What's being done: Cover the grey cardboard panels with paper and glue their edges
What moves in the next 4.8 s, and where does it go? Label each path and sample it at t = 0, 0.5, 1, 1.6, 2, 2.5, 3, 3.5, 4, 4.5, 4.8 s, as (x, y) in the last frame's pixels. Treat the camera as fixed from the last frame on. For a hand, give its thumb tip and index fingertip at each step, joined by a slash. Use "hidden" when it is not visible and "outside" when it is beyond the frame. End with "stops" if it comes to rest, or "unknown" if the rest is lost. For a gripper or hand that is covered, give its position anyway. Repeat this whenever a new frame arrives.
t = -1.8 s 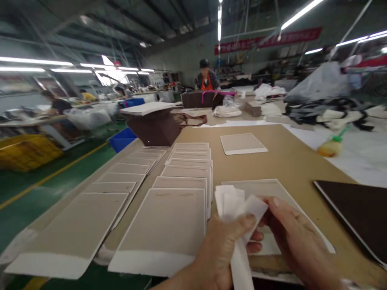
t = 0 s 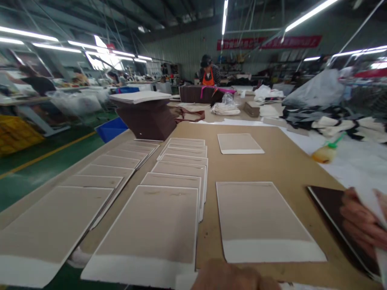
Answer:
bunch of white paper strips: hidden (205, 231) (205, 227) (207, 230) (206, 229) (203, 227) (201, 224) (201, 223) (200, 224) (199, 221) (197, 221)
white paper strip: hidden (293, 191) (250, 186) (247, 185) (247, 185) (248, 182) (248, 188) (246, 186) stops

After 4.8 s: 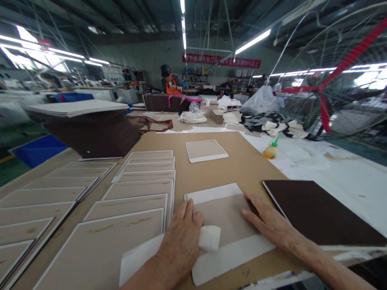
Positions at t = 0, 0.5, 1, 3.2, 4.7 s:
bunch of white paper strips: (166, 248) (183, 238) (191, 236) (178, 219) (204, 205)
white paper strip: (213, 193) (214, 192) (217, 190) (243, 193) (301, 185)
grey cardboard panel: (224, 223) (229, 223) (234, 221) (256, 238) (323, 213)
left hand: (194, 231)/(200, 220) (186, 232)/(198, 218) (184, 231)/(196, 215) (202, 189)/(194, 181) (214, 209)/(209, 221)
right hand: (246, 209)/(245, 193) (241, 198)/(245, 186) (251, 202)/(249, 190) (287, 215)/(281, 194) (344, 196)/(338, 198)

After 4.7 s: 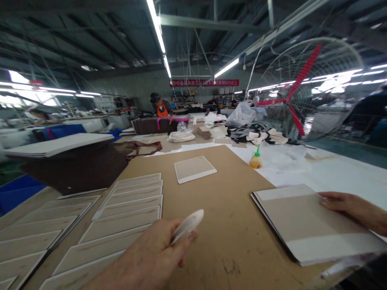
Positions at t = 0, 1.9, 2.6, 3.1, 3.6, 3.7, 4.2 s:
bunch of white paper strips: (181, 234) outside (181, 278) (182, 269) outside outside outside
grey cardboard panel: (308, 218) (287, 238) stops
white paper strip: hidden hidden hidden (195, 245) (266, 205) (253, 204) (217, 227)
left hand: (191, 237)/(188, 251) (180, 280)/(184, 271) (209, 243)/(198, 236) (203, 236)/(195, 226) outside outside (193, 281)/(191, 276)
right hand: (321, 198)/(318, 200) (232, 267)/(227, 274) (197, 238)/(203, 252) (201, 230)/(199, 234) (238, 178)/(244, 182) (231, 191)/(237, 199) (193, 220)/(204, 229)

